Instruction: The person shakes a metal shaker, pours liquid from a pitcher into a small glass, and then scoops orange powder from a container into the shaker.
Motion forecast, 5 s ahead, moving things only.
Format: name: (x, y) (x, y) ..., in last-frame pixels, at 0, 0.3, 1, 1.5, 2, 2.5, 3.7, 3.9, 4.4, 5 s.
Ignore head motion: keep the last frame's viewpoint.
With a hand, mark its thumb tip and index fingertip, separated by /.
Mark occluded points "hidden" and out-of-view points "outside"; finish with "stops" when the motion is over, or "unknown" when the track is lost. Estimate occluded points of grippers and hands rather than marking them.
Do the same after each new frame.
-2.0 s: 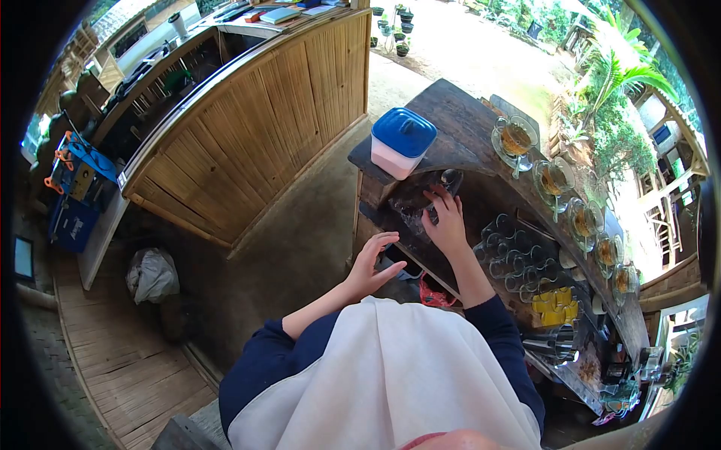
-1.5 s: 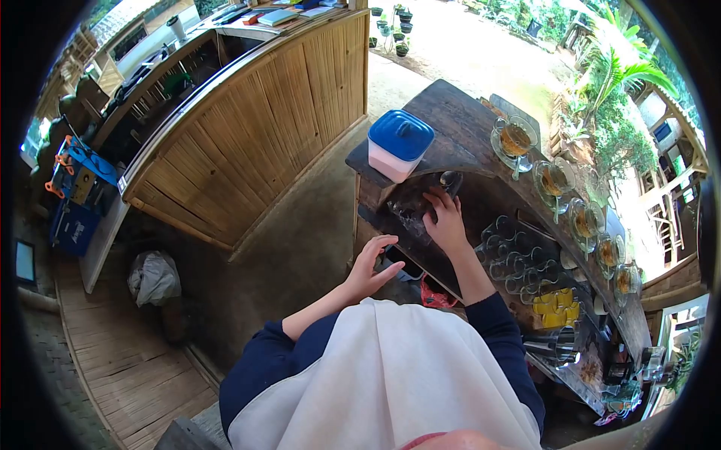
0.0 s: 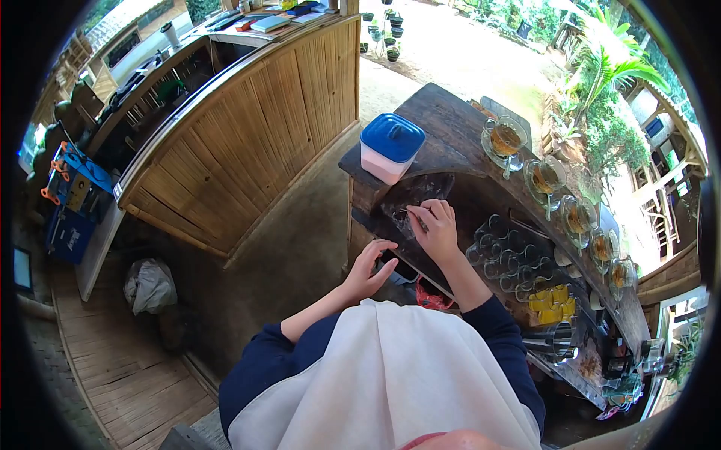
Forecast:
metal spoon: (421, 210) (425, 209) (433, 203) (445, 171) (446, 157) (437, 149) (476, 168) (496, 172) (531, 184) (551, 194)
white plastic container of orange powder: (388, 157) (388, 157) (388, 157) (388, 157) (388, 157) (404, 163) (444, 189) (468, 195) (506, 202) (529, 205)
blue plastic lid: (393, 137) (393, 137) (393, 137) (393, 137) (393, 137) (396, 136) (443, 158) (469, 164) (511, 174) (535, 180)
left hand: (394, 262)/(395, 247) (393, 256)/(395, 241) (392, 251)/(394, 235) (373, 200)/(357, 178) (413, 155)/(384, 111) (420, 158)/(379, 97) (458, 183)/(431, 113) (478, 191)/(460, 121) (513, 196)/(507, 136) (535, 204)/(534, 149)
right hand: (413, 216)/(413, 209) (416, 218)/(417, 211) (438, 209)/(438, 199) (428, 191)/(440, 181) (426, 180)/(436, 166) (392, 190)/(429, 152) (424, 203)/(466, 164) (441, 208)/(485, 171) (476, 210)/(521, 181) (497, 214)/(542, 191)

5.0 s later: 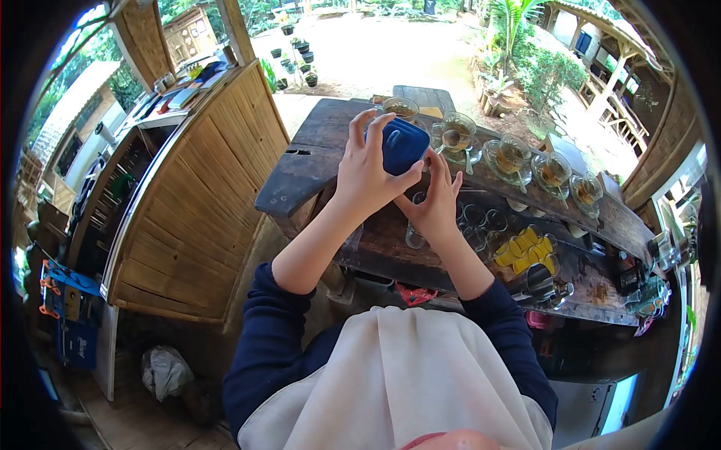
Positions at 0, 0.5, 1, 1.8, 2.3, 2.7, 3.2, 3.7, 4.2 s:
metal spoon: (442, 148) (471, 157) (496, 180) (522, 217) (533, 242) (547, 255) (551, 247) (550, 243) (540, 241)
white plastic container of orange powder: (409, 171) (437, 177) (467, 198) (498, 224) (498, 232) (512, 244) (512, 239) (509, 234) (501, 234)
blue plastic lid: (400, 145) (433, 153) (463, 174) (493, 201) (487, 193) (488, 218) (485, 218) (471, 241) (469, 253)
left hand: (417, 167)/(389, 117) (444, 175)/(423, 129) (470, 198)/(459, 157) (490, 217)/(487, 184) (478, 190)/(482, 185) (477, 206)/(487, 208) (477, 210)/(491, 212) (475, 217)/(491, 220) (468, 216)/(490, 226)
right hand: (396, 193)/(429, 150) (416, 199)/(456, 158) (443, 214)/(487, 179) (467, 241)/(508, 216) (481, 263)/(522, 242) (493, 277)/(536, 255) (494, 274)/(538, 248) (492, 269)/(538, 241) (485, 267)/(531, 241)

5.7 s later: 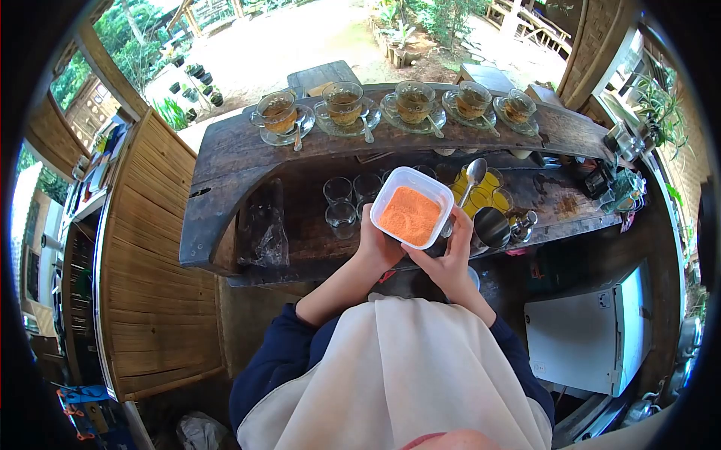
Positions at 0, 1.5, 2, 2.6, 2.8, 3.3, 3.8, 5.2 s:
metal spoon: (464, 198) (453, 205) (462, 206) (468, 206) (470, 207) (489, 213) (490, 232) (466, 237)
white plastic container of orange powder: (411, 208) (400, 217) (413, 216) (418, 221) (418, 225) (407, 219) (421, 223) (430, 230)
blue plastic lid: hidden hidden hidden hidden hidden (393, 251) (403, 252) (399, 214)
left hand: (379, 200)/(410, 194) (364, 209)/(395, 202) (379, 202)/(409, 200) (386, 210)/(415, 201) (380, 213)/(410, 202) (375, 216)/(406, 206) (388, 215)/(418, 206) (394, 223)/(418, 212)
right hand: (406, 248)/(449, 204) (392, 255)/(434, 217) (404, 253)/(447, 215) (424, 261)/(455, 218) (430, 263)/(458, 220) (465, 254)/(479, 230) (484, 265)/(491, 251) (479, 248)/(471, 242)

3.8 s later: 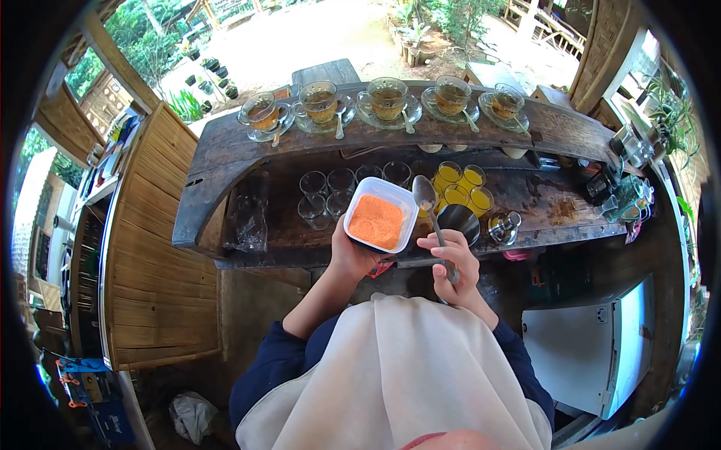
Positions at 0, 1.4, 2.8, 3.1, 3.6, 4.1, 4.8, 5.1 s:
metal spoon: (436, 227) (411, 232) (407, 225) (405, 227) (403, 233) (400, 240) (396, 248) (397, 249)
white plastic container of orange powder: (381, 217) (383, 224) (377, 225) (375, 225) stops
blue plastic lid: (360, 244) (352, 207) (343, 208) (341, 207) (340, 209) stops
left hand: (347, 208)/(380, 200) (346, 215)/(372, 205) (337, 216)/(365, 204) (334, 216)/(363, 203) stops
right hand: (429, 262)/(434, 248) (427, 245)/(415, 237) (416, 241)/(409, 231) (418, 240)/(409, 233) (415, 250)/(407, 240) (412, 256)/(403, 247) (409, 264)/(399, 254) (408, 266)/(399, 255)

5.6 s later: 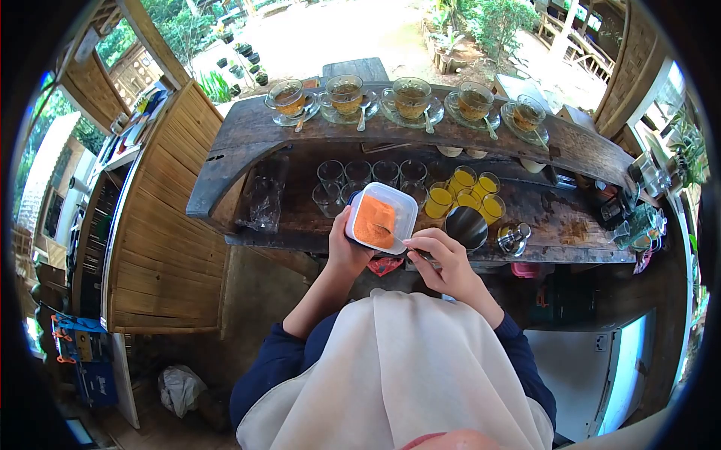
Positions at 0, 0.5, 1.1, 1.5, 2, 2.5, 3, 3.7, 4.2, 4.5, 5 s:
metal spoon: (403, 242) (400, 244) (399, 247) (399, 249) (397, 246) (400, 242) (405, 234) (409, 234) (414, 227) stops
right hand: (411, 257)/(407, 243) (409, 255)/(408, 248) (409, 257)/(403, 251) (409, 258)/(404, 251) (410, 252)/(400, 245) (412, 241)/(402, 240) (418, 232)/(407, 232) (430, 227)/(420, 226) (438, 221)/(428, 219) stops

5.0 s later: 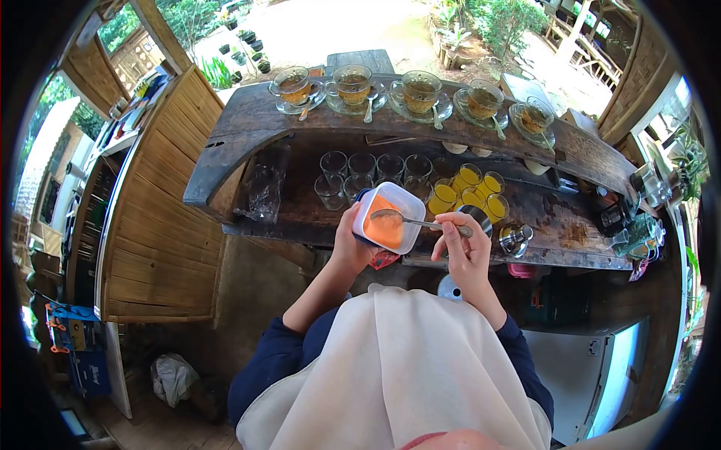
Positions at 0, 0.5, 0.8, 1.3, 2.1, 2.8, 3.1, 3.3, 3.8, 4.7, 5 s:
metal spoon: (421, 223) (422, 226) (417, 225) (409, 224) (416, 228) (411, 225) (409, 231) (416, 219) (407, 231) (416, 230) (415, 238)
right hand: (447, 225)/(437, 218) (435, 238)/(428, 229) (434, 234)/(423, 228) (421, 237)/(412, 228) (430, 236)/(423, 230) (424, 235)/(417, 229) (421, 237)/(416, 231) (429, 229)/(423, 224) (421, 238)/(416, 234) (426, 240)/(423, 234) (425, 245)/(421, 239)

